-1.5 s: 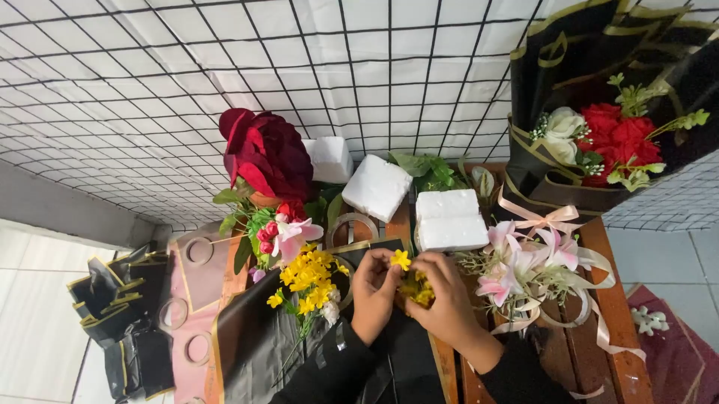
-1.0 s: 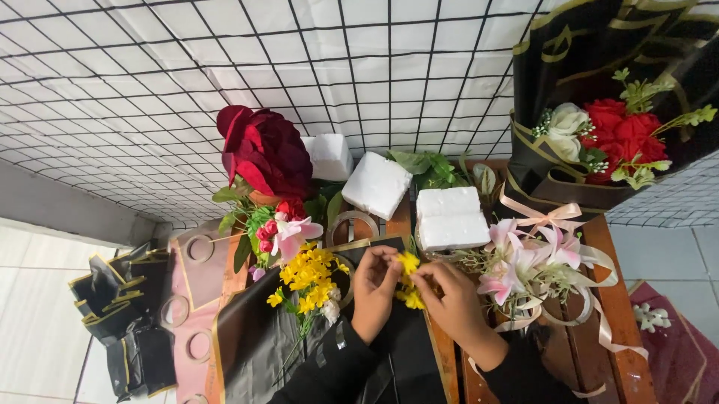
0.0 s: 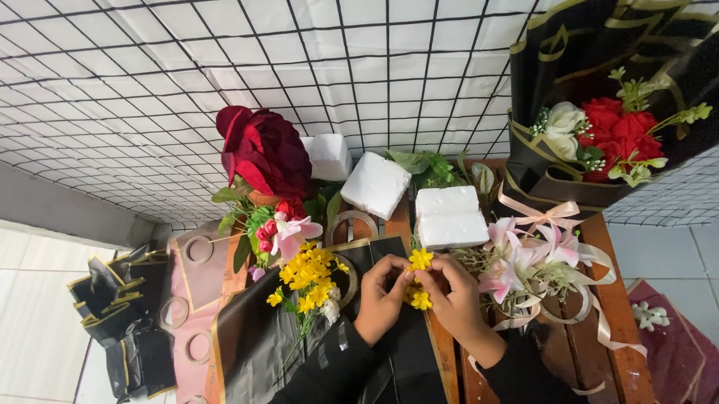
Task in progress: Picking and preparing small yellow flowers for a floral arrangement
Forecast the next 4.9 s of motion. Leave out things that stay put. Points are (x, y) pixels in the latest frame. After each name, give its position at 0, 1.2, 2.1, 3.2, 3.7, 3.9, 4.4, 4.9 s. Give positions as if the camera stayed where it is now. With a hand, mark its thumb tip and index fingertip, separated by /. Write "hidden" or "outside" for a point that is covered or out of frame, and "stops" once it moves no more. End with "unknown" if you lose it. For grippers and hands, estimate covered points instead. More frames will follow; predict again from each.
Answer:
right hand: (420, 273)/(426, 273) (425, 271)/(423, 272) (419, 275)/(421, 275) (411, 279)/(420, 275) (414, 279)/(416, 268) (418, 281)/(414, 264) (420, 272)/(416, 276) (421, 273)/(420, 275)

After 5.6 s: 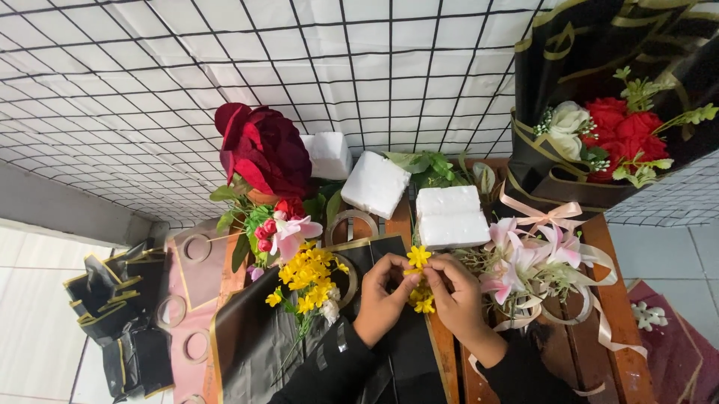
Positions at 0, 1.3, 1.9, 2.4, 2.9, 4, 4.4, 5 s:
right hand: (427, 270)/(423, 267) (430, 271)/(427, 282) (422, 274)/(419, 274) (421, 277)/(420, 273) (420, 277)/(419, 274) (411, 278)/(417, 275) (430, 268)/(431, 285) (421, 276)/(417, 266)

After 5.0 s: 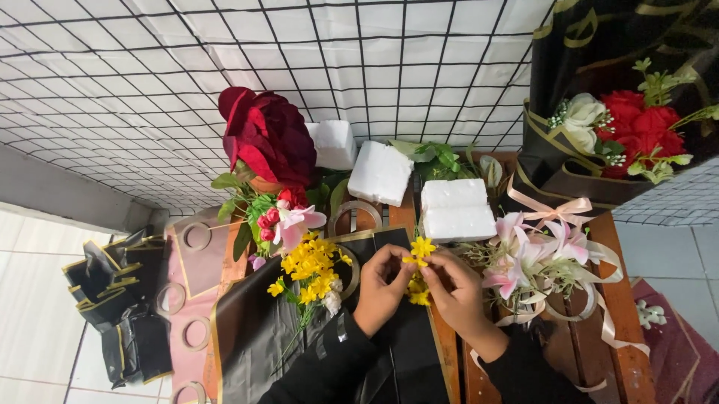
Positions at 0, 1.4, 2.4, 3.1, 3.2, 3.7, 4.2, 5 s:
right hand: (425, 269)/(422, 259) (416, 271)/(421, 271) (421, 271)/(423, 265) (421, 269)/(425, 269) (424, 269)/(430, 273) (420, 270)/(424, 270) (418, 270)/(423, 272) (428, 267)/(428, 266)

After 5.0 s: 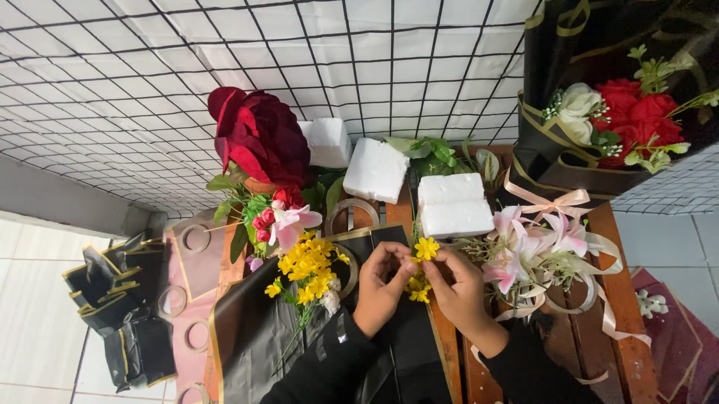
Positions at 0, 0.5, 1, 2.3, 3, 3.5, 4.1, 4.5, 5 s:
small yellow flower sprig: (422, 267) (423, 268) (432, 264) (425, 250) stops
left hand: (414, 262)/(410, 255) (415, 263)/(414, 259) (443, 303)/(427, 272) (414, 267)/(420, 262) (416, 265)/(419, 270) (416, 263)/(420, 270) (418, 264)/(422, 272) (417, 265)/(420, 274) (409, 259)/(414, 269)
right hand: (425, 263)/(426, 263) (416, 268)/(424, 268) (445, 256)/(439, 264) (420, 264)/(428, 263) (415, 270)/(427, 257) (431, 261)/(429, 259) (424, 265)/(426, 252) (439, 255)/(429, 264) (423, 266)/(424, 244)

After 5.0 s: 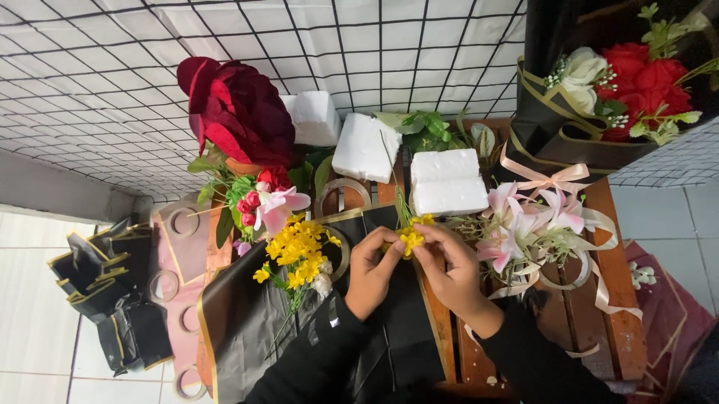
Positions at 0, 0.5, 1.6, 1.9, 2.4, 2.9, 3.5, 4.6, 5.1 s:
left hand: (402, 240)/(406, 251) (409, 245)/(409, 254) (406, 241)/(409, 249) (402, 239)/(405, 247) (401, 238)/(404, 247) (416, 252)/(412, 255) (398, 238)/(402, 240) (405, 244)/(402, 237) (414, 246)/(414, 251)
right hand: (416, 247)/(417, 224) (417, 242)/(419, 242) (418, 241)/(417, 233) (423, 239)/(416, 229) (417, 243)/(414, 227) (416, 239)/(420, 249) (427, 239)/(419, 221) (422, 238)/(420, 244) (428, 235)/(427, 249)

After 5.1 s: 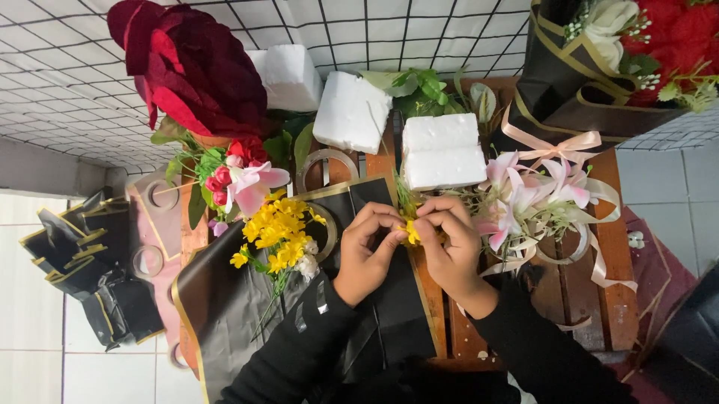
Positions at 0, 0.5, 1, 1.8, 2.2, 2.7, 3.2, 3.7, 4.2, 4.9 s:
left hand: (405, 226)/(405, 230) (396, 222)/(395, 228) (403, 224)/(402, 227) (392, 217)/(396, 221) (396, 218)/(396, 220) (405, 225)/(405, 230) (394, 219)/(397, 222) (405, 227)/(397, 223) (374, 211)/(393, 217) (399, 224)/(403, 232)
right hand: (421, 214)/(419, 229) (413, 218)/(414, 229) (408, 220)/(416, 222) (408, 218)/(414, 229) (405, 226)/(414, 216) (419, 212)/(417, 227) (405, 222)/(414, 230) (401, 224)/(409, 232) (408, 222)/(412, 229) (402, 225)/(416, 223)

